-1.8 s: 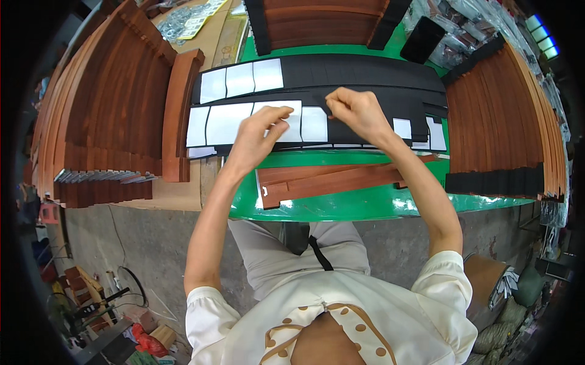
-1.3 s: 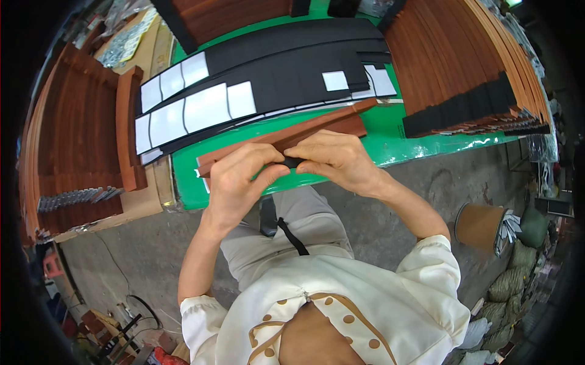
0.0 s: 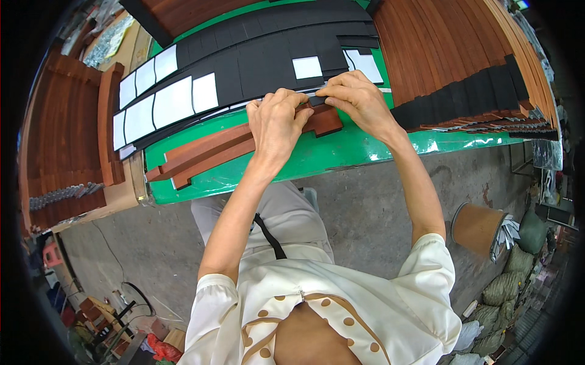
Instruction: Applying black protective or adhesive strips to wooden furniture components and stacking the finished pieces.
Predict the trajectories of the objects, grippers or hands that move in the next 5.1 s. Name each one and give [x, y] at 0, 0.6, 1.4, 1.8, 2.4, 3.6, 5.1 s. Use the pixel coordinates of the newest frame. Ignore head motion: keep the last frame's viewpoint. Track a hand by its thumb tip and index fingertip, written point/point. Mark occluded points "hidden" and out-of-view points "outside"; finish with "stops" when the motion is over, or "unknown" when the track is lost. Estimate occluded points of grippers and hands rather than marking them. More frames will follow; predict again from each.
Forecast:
notched wooden rail: [243, 139] [244, 139] [246, 139] [246, 139] [241, 145] [213, 153] [213, 153]
left hand: [309, 112]/[304, 101] [308, 112]/[304, 103] [310, 111]/[305, 100] [310, 112]/[305, 101] [316, 116]/[325, 103] [178, 94]/[175, 78] [180, 93]/[178, 78]

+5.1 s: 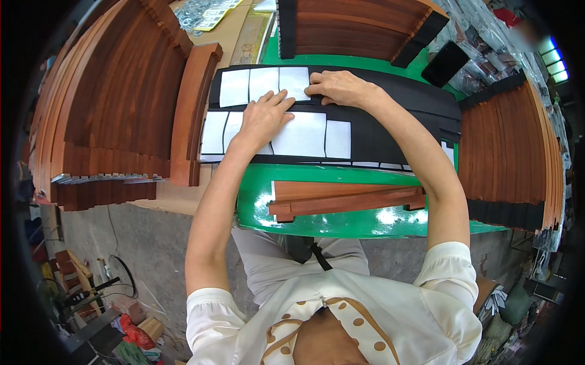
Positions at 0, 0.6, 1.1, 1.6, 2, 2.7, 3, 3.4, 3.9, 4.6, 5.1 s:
small black adhesive pad: [315, 88] [318, 90] [350, 102] [322, 202] [301, 252] [288, 203] [286, 202] [285, 202] [288, 201] [277, 205] hidden
left hand: [290, 117]/[291, 100] [292, 117]/[292, 100] [282, 100]/[282, 81] [311, 211]/[305, 208] [294, 254]/[290, 248] [277, 209]/[271, 195] [278, 209]/[271, 195] [277, 208]/[271, 195] [273, 206]/[277, 196] [260, 202]/[262, 196] [273, 215]/[272, 202]
right hand: [323, 102]/[309, 93] [324, 101]/[312, 90] [349, 90]/[346, 94] [340, 200]/[336, 193] [313, 256]/[307, 249] [296, 209]/[291, 198] [294, 209]/[288, 198] [294, 210]/[288, 199] [300, 211]/[293, 204] [432, 184]/[433, 178] [423, 200]/[426, 195]

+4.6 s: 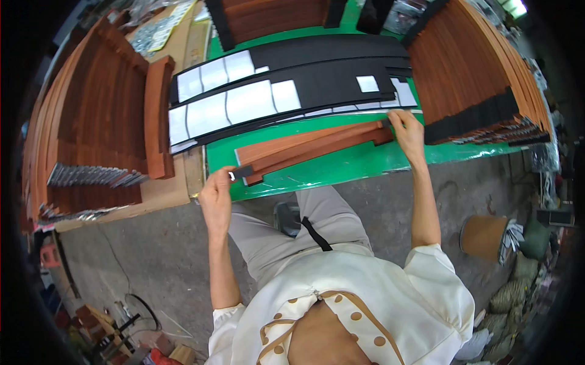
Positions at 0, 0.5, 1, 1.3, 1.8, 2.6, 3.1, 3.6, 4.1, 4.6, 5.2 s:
notched wooden rail: [315, 148] [311, 142] [293, 136] [293, 136] [293, 136] [293, 136] [293, 136] [293, 136] [293, 136] hidden hidden
notched wooden rail: [157, 115] [157, 115] [157, 104] [157, 97] [265, 100] [313, 147] [315, 143] [315, 143] [315, 143] [315, 143] [331, 141]
small black adhesive pad: hidden hidden hidden hidden hidden hidden [259, 62] [258, 66] [258, 69] [339, 151] [398, 120]
left hand: [225, 171]/[229, 168] [244, 185]/[239, 171] [164, 123]/[150, 110] [161, 111]/[144, 107] [275, 123]/[249, 108] [247, 167]/[237, 156] [243, 98]/[243, 84] [253, 91]/[248, 78] [246, 74]/[245, 72] [323, 159]/[328, 149] [312, 153]/[322, 126]
right hand: [392, 115]/[392, 111] [392, 137]/[392, 131] [400, 134]/[399, 125] [400, 136]/[397, 132] [303, 143]/[297, 108] [357, 134]/[348, 122] [287, 73]/[283, 68] [267, 69]/[267, 67] [268, 70]/[266, 67] [340, 161]/[334, 145] [398, 126]/[396, 116]

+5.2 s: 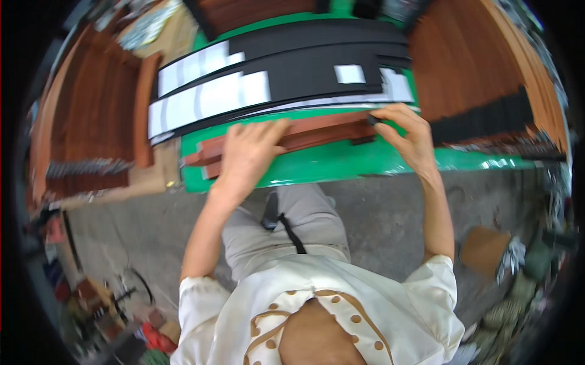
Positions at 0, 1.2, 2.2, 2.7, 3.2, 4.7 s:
notched wooden rail: [294, 139] [223, 154] [223, 154] [223, 154] [252, 143] [282, 142]
small black adhesive pad: [374, 120] [195, 155] stops
left hand: [278, 150]/[285, 122] [205, 160]/[198, 150] unknown
right hand: [378, 127]/[377, 114] [214, 158]/[203, 147] [214, 158]/[204, 147] [220, 149]/[210, 136] [215, 157]/[211, 148] [259, 77]/[255, 67]

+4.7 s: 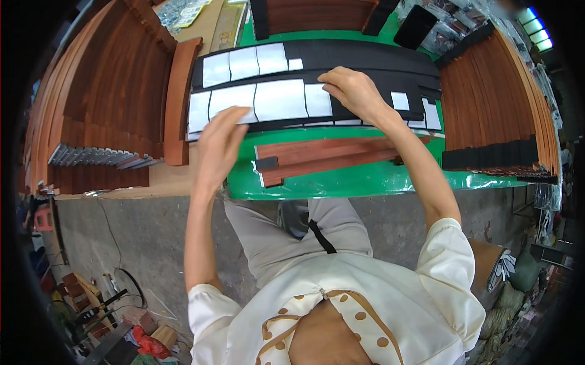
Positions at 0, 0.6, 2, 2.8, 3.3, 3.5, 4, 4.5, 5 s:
notched wooden rail: [340, 157] [340, 157] [334, 158] [336, 159] [338, 159] [339, 159] [340, 157] [366, 151] [336, 147]
small black adhesive pad: [314, 79] [329, 67] [418, 139] [410, 141] [411, 141] [413, 140] [414, 140] [412, 138] hidden
left hand: [247, 131]/[252, 114] [291, 119]/[305, 108] [401, 149]/[398, 136] [402, 148]/[400, 136] [403, 147]/[400, 137] [403, 146]/[400, 137] [402, 147]/[412, 139] [364, 165]/[377, 152] [259, 174]/[251, 162]
right hand: [322, 91]/[319, 80] [328, 62]/[328, 65] [422, 145]/[421, 134] [416, 145]/[413, 135] [416, 145]/[413, 136] [418, 144]/[416, 134] [413, 140]/[412, 135] [426, 130]/[421, 125] [420, 146]/[423, 133]

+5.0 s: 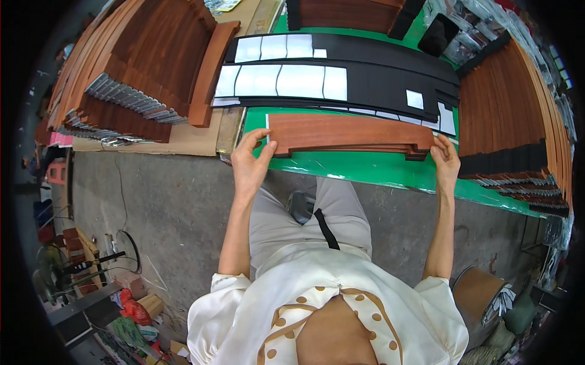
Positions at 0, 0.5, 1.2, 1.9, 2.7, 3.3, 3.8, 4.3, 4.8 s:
notched wooden rail: [209, 71] [212, 66] [255, 72] [355, 132] [348, 136] stops
small black adhesive pad: hidden hidden hidden hidden [325, 48] [324, 42] [305, 75] [290, 130] [294, 120]
left hand: [271, 143]/[266, 132] [211, 119]/[215, 106] [265, 155]/[251, 109] [281, 134]/[263, 110] [310, 74]/[315, 62] [315, 76]/[316, 64] [302, 83]/[299, 74] [287, 136]/[284, 117] [288, 133]/[286, 117]
right hand: [433, 148]/[437, 136] [444, 151]/[445, 142] [398, 125]/[396, 114] [385, 142]/[383, 125] [338, 60]/[336, 55] [329, 48]/[330, 47] [326, 81]/[320, 73] [304, 137]/[298, 121] [306, 130]/[300, 115]

